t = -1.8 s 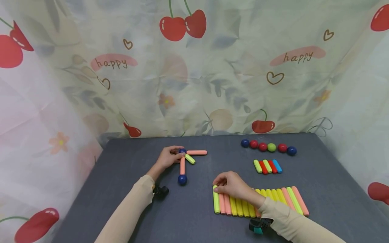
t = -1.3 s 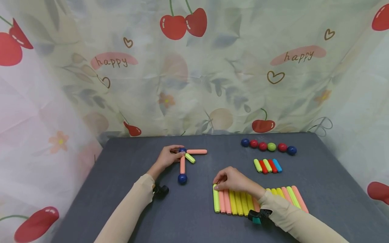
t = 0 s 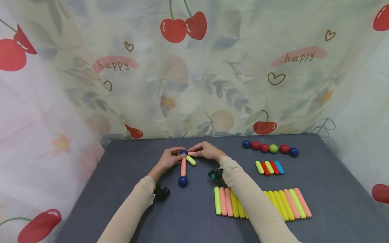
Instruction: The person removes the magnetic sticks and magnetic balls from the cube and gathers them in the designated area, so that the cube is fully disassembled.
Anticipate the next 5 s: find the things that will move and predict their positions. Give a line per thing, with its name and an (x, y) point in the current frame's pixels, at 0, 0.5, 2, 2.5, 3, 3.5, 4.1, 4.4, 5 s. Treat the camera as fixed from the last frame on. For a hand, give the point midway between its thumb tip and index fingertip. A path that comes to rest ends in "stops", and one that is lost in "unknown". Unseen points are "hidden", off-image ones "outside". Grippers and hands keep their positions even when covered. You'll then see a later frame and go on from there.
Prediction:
long pink magnetic stick: (196, 154) (197, 153) (208, 190) (212, 196) (213, 201) stops
right hand: (190, 151) (191, 149) (205, 177) (209, 183) (209, 187) (209, 187) (208, 180) (202, 168) (191, 156)

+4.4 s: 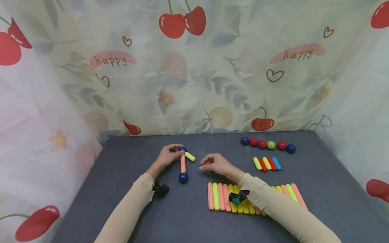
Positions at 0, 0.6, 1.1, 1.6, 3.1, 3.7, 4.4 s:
short lime-green magnetic stick: (190, 157) (190, 157) (190, 157) (192, 157) (252, 160) (252, 161) (253, 163)
right hand: (200, 165) (190, 153) (187, 153) (188, 153) (247, 153) stops

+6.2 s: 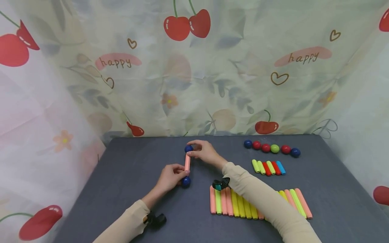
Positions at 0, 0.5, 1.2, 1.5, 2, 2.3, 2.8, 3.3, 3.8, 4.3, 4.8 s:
dark blue magnetic ball: (189, 149) (189, 147) (202, 143) (223, 141) (243, 137) (243, 138) (242, 140) stops
long pink magnetic stick: (187, 164) (189, 163) (191, 164) (190, 164) (194, 164) stops
dark blue magnetic ball: (186, 182) (189, 180) (191, 182) stops
left hand: (189, 169) (192, 168) (194, 169) (193, 169) (196, 170) stops
right hand: (187, 147) (188, 145) (202, 141) (220, 139) (240, 134) (240, 135) (239, 137) (239, 138) (239, 138) (240, 137) (218, 140)

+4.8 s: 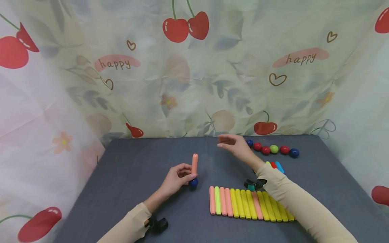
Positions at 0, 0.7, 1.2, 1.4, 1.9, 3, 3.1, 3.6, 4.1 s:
long pink magnetic stick: (194, 165) (195, 163) (198, 164) (199, 164) (196, 165) (205, 196) (205, 196) stops
dark blue magnetic ball: (193, 183) (195, 179) (198, 180) (198, 180) (201, 179) (229, 148) (231, 145) (237, 136) (234, 136)
left hand: (196, 171) (196, 168) (200, 165) (201, 162) (198, 160) (206, 185) (206, 186) stops
right hand: (217, 141) (199, 172) (199, 174) (199, 175) (201, 175) (226, 145) (228, 143) (234, 134) (232, 134)

